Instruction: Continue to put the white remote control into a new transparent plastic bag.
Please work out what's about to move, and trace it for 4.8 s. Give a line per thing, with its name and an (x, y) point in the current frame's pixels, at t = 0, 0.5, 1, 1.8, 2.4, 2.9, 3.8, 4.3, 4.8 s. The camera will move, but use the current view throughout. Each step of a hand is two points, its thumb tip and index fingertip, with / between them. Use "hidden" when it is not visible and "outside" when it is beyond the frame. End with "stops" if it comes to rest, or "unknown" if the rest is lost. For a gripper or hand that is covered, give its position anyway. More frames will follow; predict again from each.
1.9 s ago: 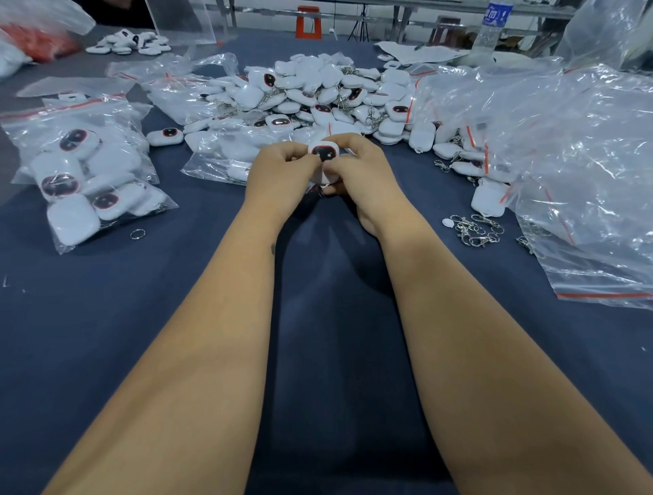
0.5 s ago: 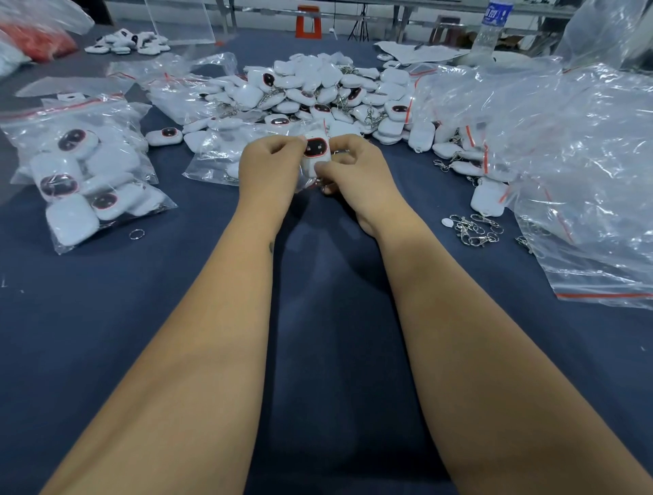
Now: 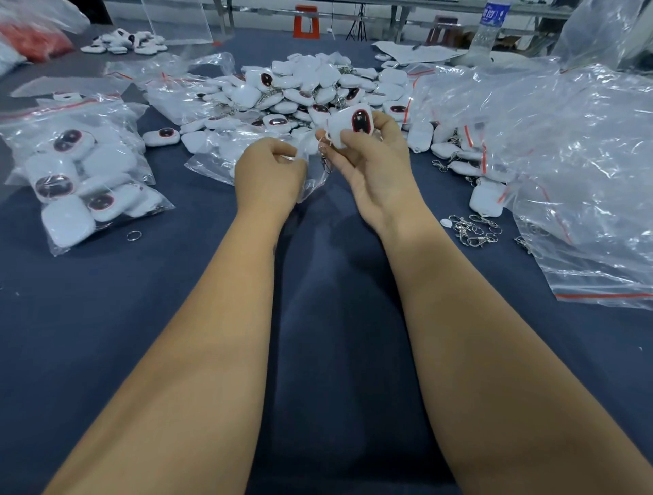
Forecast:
clear zip bag with red seal: (235, 159) (225, 158) (249, 114) (215, 145) (217, 150) (210, 156) (217, 152) (219, 151) (222, 149)
white keychain remote: (350, 124) (318, 148) hidden hidden hidden hidden hidden hidden hidden
white keychain remote: hidden hidden (313, 141) (313, 141) (313, 141) (308, 138) (311, 153) (315, 150) (321, 151)
left hand: (297, 160)/(299, 154) (299, 139)/(306, 137) (229, 106)/(235, 98) (281, 139)/(285, 135) (287, 159)/(294, 158) (268, 167)/(295, 151) (302, 156)/(308, 168) (305, 155)/(317, 161) (316, 153)/(326, 146)
right hand: (336, 139)/(352, 124) (310, 163)/(312, 143) (353, 159)/(349, 147) (327, 82)/(348, 50) (339, 140)/(342, 144) (311, 144)/(304, 136) (310, 173)/(313, 146) (317, 158)/(307, 144) (328, 159)/(317, 141)

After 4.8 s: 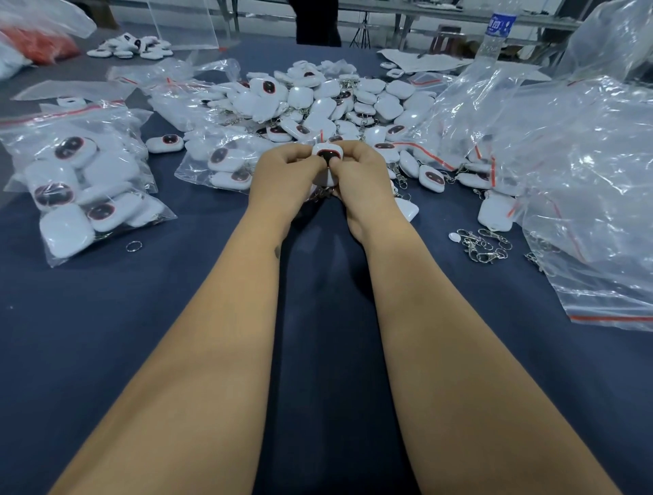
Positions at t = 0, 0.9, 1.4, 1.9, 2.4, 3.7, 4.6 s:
white keychain remote: (326, 161) (321, 162) (325, 158) (331, 133) hidden hidden hidden
white keychain remote: hidden hidden hidden hidden hidden (334, 137) (323, 156)
left hand: (322, 163)/(333, 157) (312, 163)/(328, 152) (314, 159)/(324, 166) (299, 158)/(305, 169) (306, 141)/(309, 131) (291, 171)/(297, 145) (308, 174)/(313, 171)
right hand: (334, 169)/(323, 151) (325, 170)/(314, 154) (323, 160)/(318, 150) (334, 145)/(346, 137) (319, 165)/(299, 162) (349, 127)/(332, 140) (323, 174)/(321, 147)

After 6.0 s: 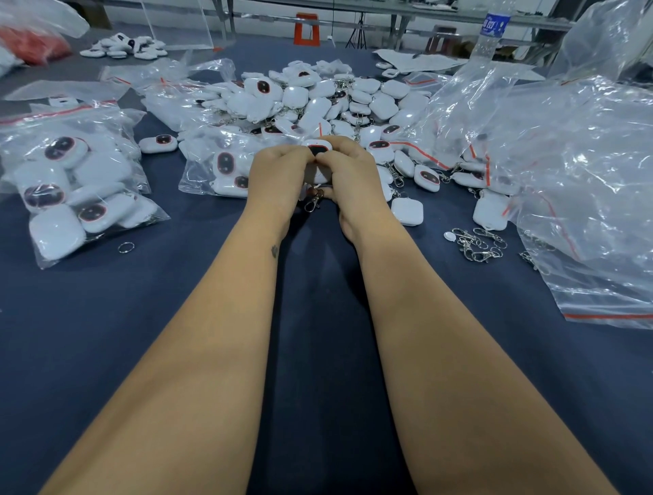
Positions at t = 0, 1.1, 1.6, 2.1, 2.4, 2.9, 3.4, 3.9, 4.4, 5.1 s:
white keychain remote: (317, 157) (347, 145) (327, 141) hidden hidden hidden hidden hidden hidden hidden
white keychain remote: hidden hidden hidden (387, 188) (387, 188) (354, 172) (321, 155) stops
left hand: (314, 157)/(316, 163) (319, 162)/(322, 161) (292, 165)/(299, 166) (306, 143)/(316, 124) (307, 149)/(313, 133) (279, 178)/(291, 145) (295, 163)/(312, 172) (305, 161)/(312, 164) (314, 167)/(316, 175) (317, 168)/(331, 155)
right hand: (314, 159)/(307, 149) (348, 149)/(351, 139) (327, 148)/(338, 141) (318, 175)/(292, 177) (330, 169)/(310, 153) (352, 186)/(350, 168) (336, 146)/(332, 131) (316, 177)/(318, 145) (317, 171)/(312, 149) (328, 163)/(317, 145)

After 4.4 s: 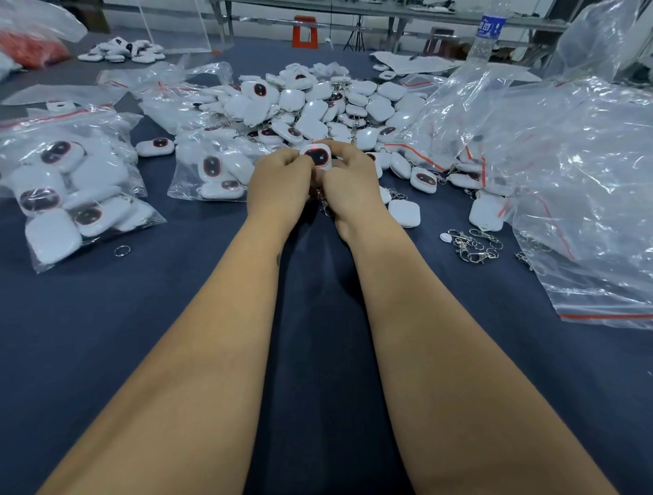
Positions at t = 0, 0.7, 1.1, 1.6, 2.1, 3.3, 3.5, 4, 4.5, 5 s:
white keychain remote: hidden hidden hidden hidden hidden (367, 166) (355, 168) (328, 175) (329, 172) (318, 172)
left hand: (310, 169)/(312, 178) (313, 170)/(327, 158) (318, 159)/(328, 152) (313, 162)/(319, 158) (292, 164)/(298, 139) (287, 144)/(300, 129) (301, 176)/(321, 164) (275, 189)/(294, 160) (293, 184)/(319, 173) (295, 184)/(309, 169)
right hand: (314, 174)/(308, 151) (325, 165)/(313, 148) (327, 168)/(315, 148) (325, 168)/(311, 148) (322, 152)/(322, 142) (307, 180)/(285, 181) (342, 171)/(324, 158) (337, 187)/(335, 161) (332, 187)/(339, 159) (319, 178)/(319, 155)

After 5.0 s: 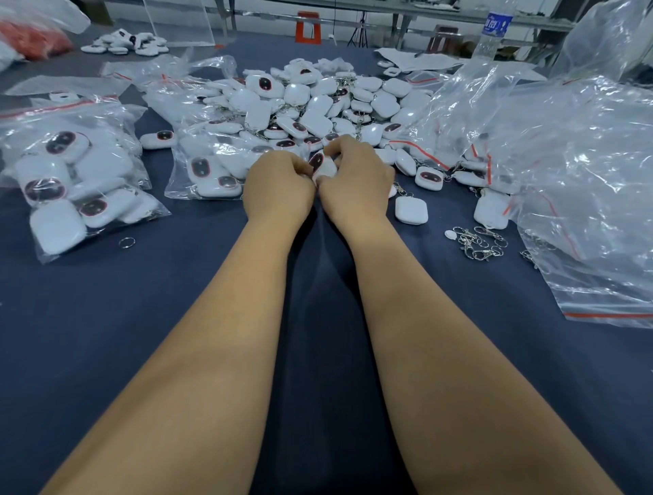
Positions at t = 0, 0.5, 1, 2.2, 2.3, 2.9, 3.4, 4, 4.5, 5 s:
clear zip bag with red seal: (216, 168) (219, 169) (219, 168) (220, 167) (222, 167) (221, 167) (222, 168) (222, 165) (227, 168) (230, 172)
white keychain remote: (323, 166) (323, 145) (325, 147) (322, 151) (322, 150) (317, 154) (340, 137) hidden hidden hidden
left hand: (300, 178)/(314, 164) (304, 163)/(317, 161) (317, 155)/(323, 167) (315, 154)/(321, 158) (314, 152)/(321, 155) (306, 148)/(324, 154) (305, 153)/(297, 139) (311, 136)/(317, 112) (315, 135)/(330, 137) (310, 163)/(320, 162)
right hand: (324, 173)/(324, 150) (316, 162)/(321, 142) (320, 168)/(319, 138) (323, 165)/(315, 143) (323, 162)/(315, 140) (320, 164)/(310, 143) (338, 131)/(345, 135) (308, 156)/(304, 155) (311, 158)/(294, 158) (361, 159)/(345, 142)

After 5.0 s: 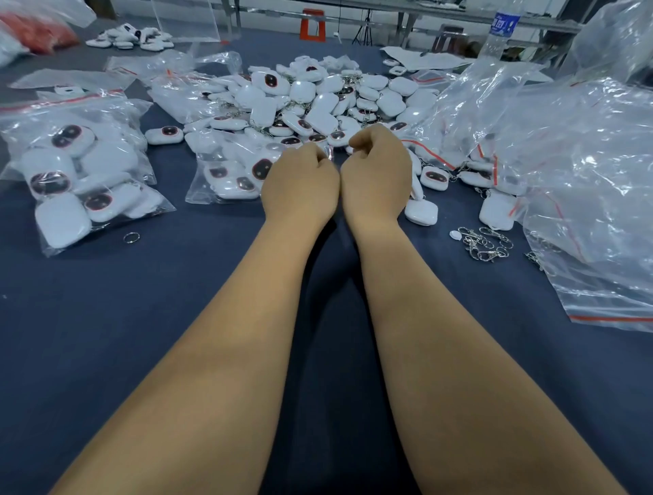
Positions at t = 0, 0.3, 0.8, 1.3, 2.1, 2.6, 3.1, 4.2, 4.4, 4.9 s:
clear zip bag with red seal: (235, 168) (207, 165) (214, 164) stops
white keychain remote: hidden hidden hidden (341, 150) (327, 145) (324, 155) (321, 153) (323, 158) (323, 159) (351, 141)
left hand: (315, 160)/(325, 160) (287, 159)/(286, 160) (310, 129)/(314, 126) (329, 160)/(330, 135) (320, 149)/(331, 129) (327, 161)/(330, 123) (316, 162)/(324, 130) (325, 149)/(331, 127) (324, 151)/(332, 130) (339, 152)/(357, 115)
right hand: (366, 157)/(350, 139) (366, 165)/(364, 144) (342, 180)/(349, 166) (341, 141)/(350, 142) (320, 164)/(310, 151) (327, 172)/(321, 140) (319, 151)/(319, 136) (324, 153)/(318, 138) (324, 155)/(317, 138) (357, 143)/(352, 131)

